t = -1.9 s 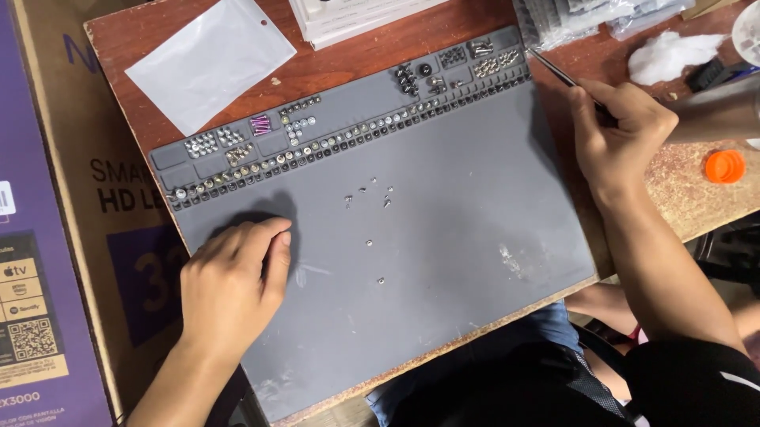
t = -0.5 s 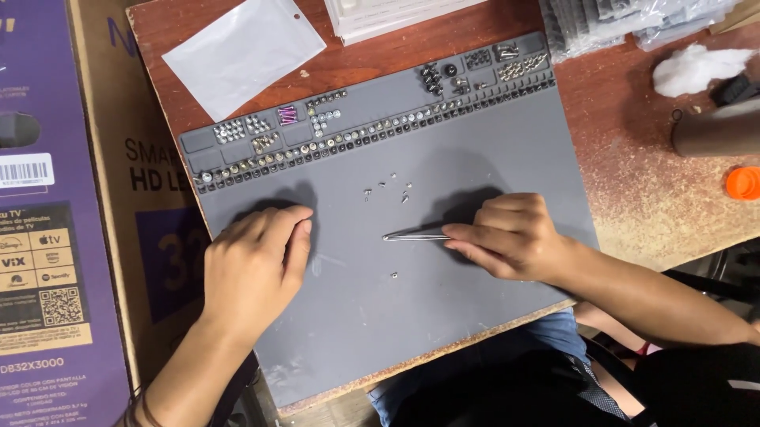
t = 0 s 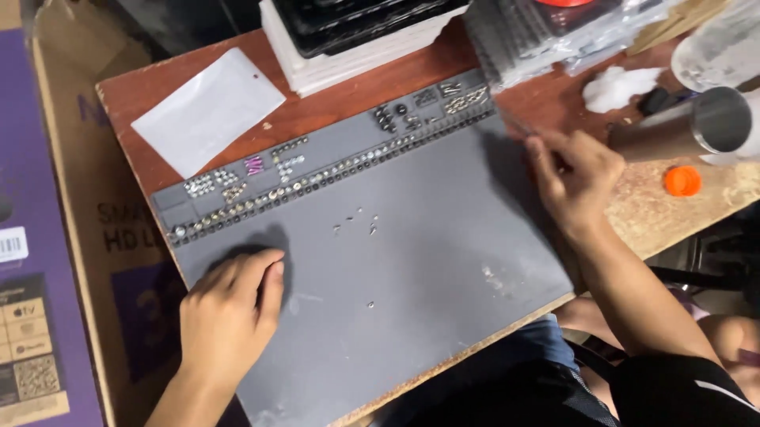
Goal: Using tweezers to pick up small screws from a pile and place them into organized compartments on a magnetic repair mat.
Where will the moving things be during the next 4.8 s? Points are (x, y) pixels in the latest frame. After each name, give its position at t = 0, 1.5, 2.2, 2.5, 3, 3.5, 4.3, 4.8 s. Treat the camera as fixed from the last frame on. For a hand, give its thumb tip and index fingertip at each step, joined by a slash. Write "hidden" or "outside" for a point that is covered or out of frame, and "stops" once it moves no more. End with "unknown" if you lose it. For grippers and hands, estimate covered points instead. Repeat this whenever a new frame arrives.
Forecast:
metal tweezers: (537, 139) (411, 292) (536, 130) (528, 126) (529, 123) (527, 127) (419, 215) (528, 124)
right hand: (533, 139)/(533, 140) (424, 287)/(419, 286) (539, 134)/(539, 131) (532, 129)/(532, 122) (531, 125)/(533, 122) (530, 129)/(529, 127) (436, 219)/(433, 215) (532, 126)/(534, 120)

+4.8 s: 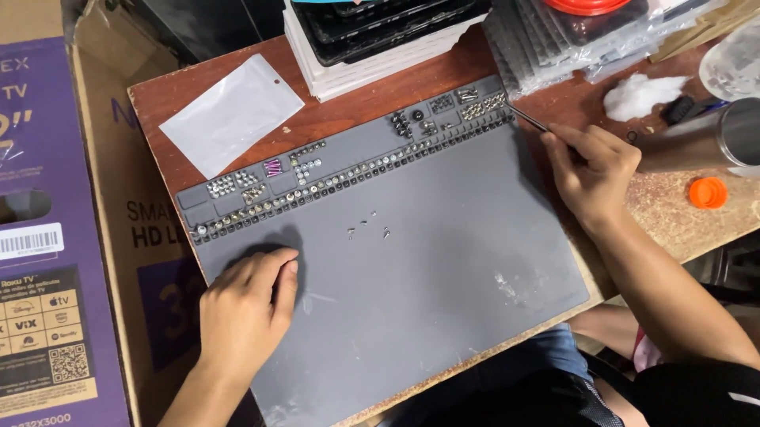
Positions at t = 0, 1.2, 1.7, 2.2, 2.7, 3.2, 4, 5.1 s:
metal tweezers: (546, 130) (447, 215) (418, 215) (534, 155) (548, 132) (546, 139) (416, 229) (538, 153)
right hand: (551, 133)/(552, 127) (458, 222)/(460, 217) (431, 219)/(429, 213) (531, 156)/(529, 151) (554, 135)/(556, 132) (553, 145)/(553, 138) (435, 235)/(430, 228) (539, 156)/(538, 154)

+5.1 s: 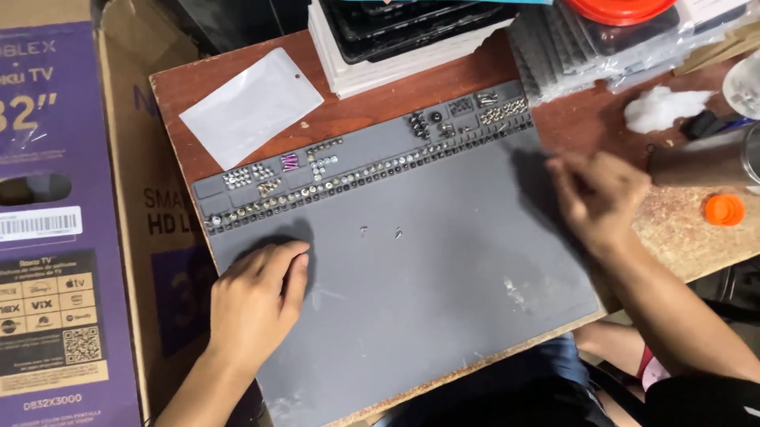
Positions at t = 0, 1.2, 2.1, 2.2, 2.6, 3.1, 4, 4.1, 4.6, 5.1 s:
metal tweezers: (556, 159) (565, 137) (408, 230) (407, 231) (414, 223) (410, 226) (556, 138) stops
small silver screw: (363, 228) (363, 228) (363, 228) (363, 228) (363, 228) (366, 223) (518, 114) (518, 114) hidden hidden
right hand: (557, 162)/(556, 160) (569, 139)/(573, 133) (424, 232)/(422, 228) (424, 232)/(420, 228) (426, 225)/(424, 221) (422, 226)/(421, 224) (561, 143)/(562, 136) stops

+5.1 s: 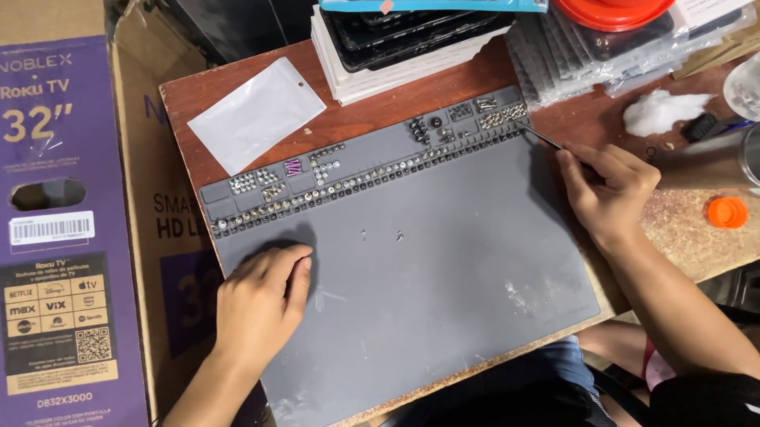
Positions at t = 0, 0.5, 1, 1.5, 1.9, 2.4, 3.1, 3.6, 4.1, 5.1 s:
metal tweezers: (558, 147) (588, 133) (588, 139) (597, 197) (602, 152) (578, 157) (572, 156) (569, 156) (582, 158) (579, 154)
right hand: (564, 151)/(567, 145) (589, 140)/(597, 130) (586, 145)/(607, 146) (576, 196)/(571, 202) (587, 148)/(576, 148) (560, 153)/(555, 149) (558, 155)/(554, 149) (554, 156)/(551, 149) (563, 153)/(558, 150) (559, 150)/(554, 142)

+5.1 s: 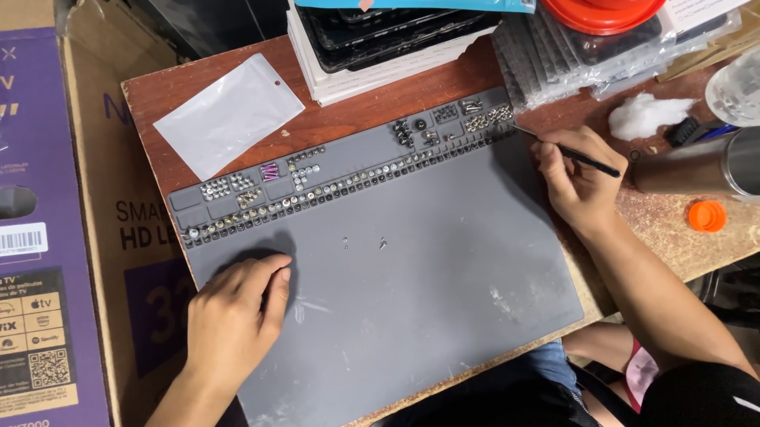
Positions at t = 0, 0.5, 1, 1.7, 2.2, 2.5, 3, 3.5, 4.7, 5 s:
metal tweezers: (566, 151) (568, 146) (568, 182) (440, 236) (444, 231) (452, 228) (451, 228) (464, 220) (452, 225) (468, 205)
small silver screw: (384, 244) (384, 244) (384, 244) (384, 244) (380, 239) (388, 239) (385, 240) (387, 238) (388, 235) (401, 212)
right hand: (547, 146)/(541, 139) (548, 142)/(542, 137) (538, 179)/(535, 172) (424, 244)/(421, 241) (429, 236)/(426, 235) (436, 234)/(436, 234) (434, 235)/(430, 235) (449, 225)/(444, 224) (437, 231)/(435, 231) (452, 210)/(449, 208)

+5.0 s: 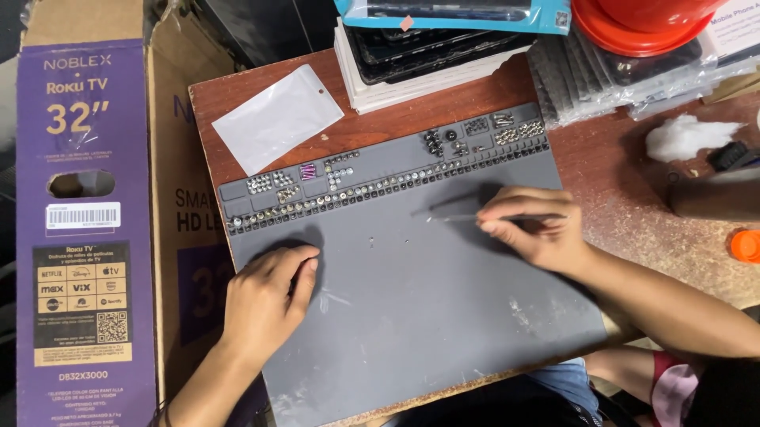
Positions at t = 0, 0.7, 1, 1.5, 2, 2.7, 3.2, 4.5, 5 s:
metal tweezers: (496, 217) (589, 133) (587, 134) (535, 198) (431, 238) (443, 231) (601, 165) stops
small silver screw: (430, 218) (525, 113) (523, 114) hidden hidden hidden hidden hidden hidden
small silver screw: (372, 241) (372, 241) (372, 241) (372, 241) (372, 241) (385, 228) (542, 137) hidden hidden
right hand: (480, 221)/(477, 218) (570, 127)/(574, 126) (569, 125)/(572, 125) (509, 199)/(507, 197) (419, 242)/(414, 238) (431, 233)/(427, 230) (584, 159)/(585, 153) stops

